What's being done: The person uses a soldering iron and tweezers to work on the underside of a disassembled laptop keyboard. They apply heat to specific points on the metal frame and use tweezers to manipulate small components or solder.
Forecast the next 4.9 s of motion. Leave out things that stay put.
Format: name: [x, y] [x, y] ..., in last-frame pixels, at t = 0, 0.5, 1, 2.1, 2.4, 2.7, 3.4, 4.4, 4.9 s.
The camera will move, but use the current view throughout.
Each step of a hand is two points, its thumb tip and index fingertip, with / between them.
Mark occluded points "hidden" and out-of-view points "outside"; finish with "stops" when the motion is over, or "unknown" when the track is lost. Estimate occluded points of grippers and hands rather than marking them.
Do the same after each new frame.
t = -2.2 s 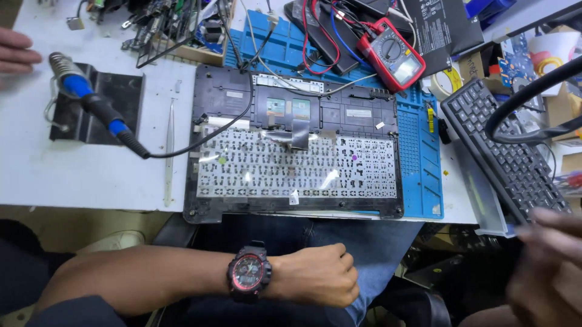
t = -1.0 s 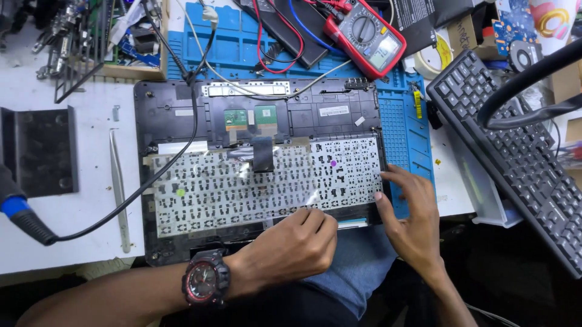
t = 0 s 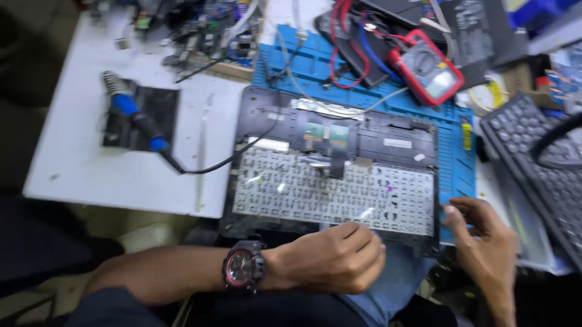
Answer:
blue and black soldering iron: [141, 123] [141, 123] [174, 130] [441, 222] [450, 232] [442, 238] [441, 241] [450, 241] [450, 241]
left hand: [377, 253]/[374, 247] [146, 140]/[164, 100] [187, 124]/[182, 108] [427, 245]/[423, 230] [413, 261]/[419, 238] [402, 253]/[410, 236] [404, 262]/[405, 226] [404, 257]/[410, 228] [403, 252]/[399, 227]
right hand: [449, 210]/[450, 204] [436, 209]/[439, 200] [457, 219]/[455, 214] [426, 248]/[419, 239] [422, 249]/[422, 239] [414, 252]/[416, 238] [420, 244]/[418, 241] [426, 244]/[423, 239] [426, 244]/[424, 240]

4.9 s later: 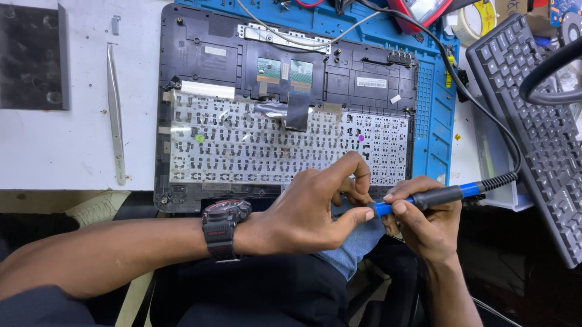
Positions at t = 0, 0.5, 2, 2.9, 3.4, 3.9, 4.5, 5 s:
blue and black soldering iron: [420, 200] [430, 198] [461, 175] [466, 171] [464, 152] [423, 137] [421, 145] [435, 155]
laptop top case with keyboard: [287, 115] [287, 115] [275, 107] [276, 98] [265, 111] stops
left hand: [370, 217]/[365, 191] [371, 213]/[375, 194] [346, 195]/[327, 200] [349, 197]/[336, 192] [340, 258]/[335, 241] [331, 228]/[315, 232] stops
right hand: [395, 203]/[393, 198] [407, 202]/[402, 199] [455, 169]/[446, 179] [459, 166]/[447, 170] [445, 158]/[441, 151] [415, 139]/[408, 141] [408, 147]/[408, 145] [435, 162]/[426, 159]

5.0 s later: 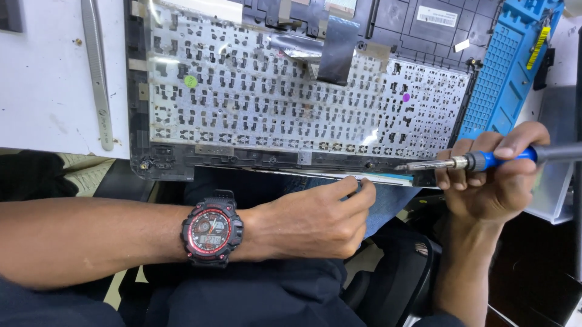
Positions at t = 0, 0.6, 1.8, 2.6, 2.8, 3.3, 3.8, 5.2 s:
blue and black soldering iron: [523, 156] [517, 159] [507, 206] [500, 218] [471, 216] [459, 220] [455, 218] [513, 196]
left hand: [362, 215]/[341, 218] [359, 212]/[338, 217] [349, 209]/[333, 210] [415, 254]/[419, 206] [405, 239]/[396, 201] [398, 229]/[400, 191] [390, 216]/[387, 199] [377, 226]/[412, 149]
right hand: [522, 166]/[504, 157] [503, 157]/[492, 154] [472, 197]/[482, 187] [465, 221]/[463, 208] [430, 224]/[433, 204] [420, 217]/[421, 200] [418, 217]/[420, 200] [494, 193]/[495, 181]

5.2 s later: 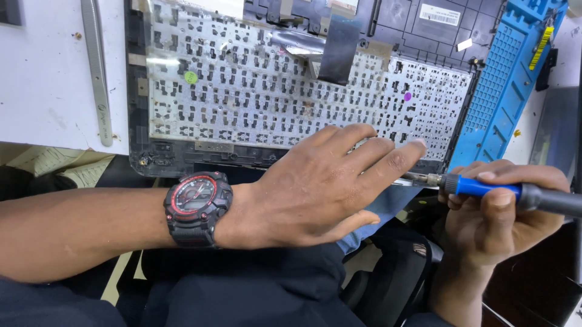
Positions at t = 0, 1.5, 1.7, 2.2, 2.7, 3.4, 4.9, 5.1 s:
blue and black soldering iron: [518, 195] [504, 184] [502, 171] [502, 157] [502, 153] stops
left hand: [380, 224]/[417, 147] [366, 165]/[405, 138] [360, 164]/[408, 139] stops
right hand: [500, 192]/[500, 180] [467, 178]/[474, 174] [475, 175]/[511, 142] [484, 159]/[534, 122] [483, 161]/[536, 115] [480, 160]/[529, 116] [477, 161]/[520, 118] [478, 161]/[520, 117]

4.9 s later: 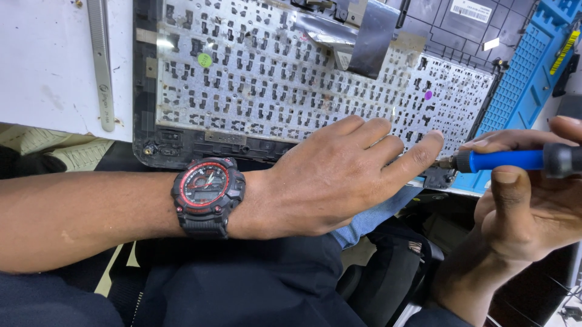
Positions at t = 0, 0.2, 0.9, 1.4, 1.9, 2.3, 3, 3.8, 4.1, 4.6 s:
blue and black soldering iron: [529, 160] [529, 160] [528, 160] [528, 158] [485, 151] [472, 147] [539, 164] [522, 162] [514, 166] [510, 168]
metal tweezers: [101, 55] [101, 55] [101, 55] [101, 55] [101, 55] [101, 55] [370, 256] [374, 159] stops
left hand: [383, 161]/[435, 138] [380, 161]/[434, 139] [380, 160]/[436, 139] [379, 160]/[434, 138] [398, 204]/[439, 150] outside [365, 272]/[368, 270] [357, 156]/[355, 158] [355, 156]/[355, 159] [365, 150]/[346, 163]
right hand: [503, 168]/[552, 126] [504, 168]/[552, 125] [502, 167]/[549, 127] [502, 167]/[549, 127] [475, 150]/[503, 114] [463, 146]/[490, 109] [495, 163]/[554, 136] [493, 169]/[547, 128] [498, 171]/[548, 131] [492, 171]/[503, 142]

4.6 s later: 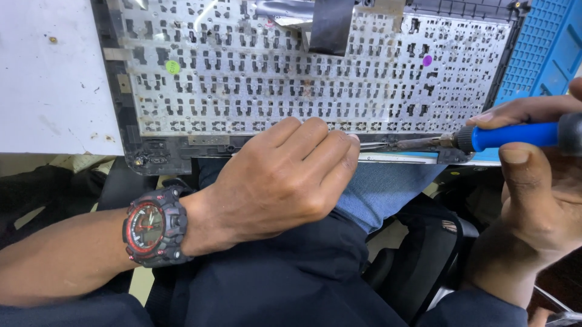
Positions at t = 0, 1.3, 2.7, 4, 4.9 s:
blue and black soldering iron: [527, 135] [511, 157] [514, 148] [519, 144] [517, 143]
metal tweezers: [364, 146] [332, 136] [336, 131] stops
left hand: [351, 137]/[335, 152] [321, 133]/[301, 178] [320, 133]/[300, 178] [316, 132]/[299, 179] [314, 132]/[299, 179]
right hand: [505, 141]/[519, 106] [515, 163]/[496, 142] [521, 154]/[508, 137] [524, 154]/[517, 134] [525, 151]/[517, 132]

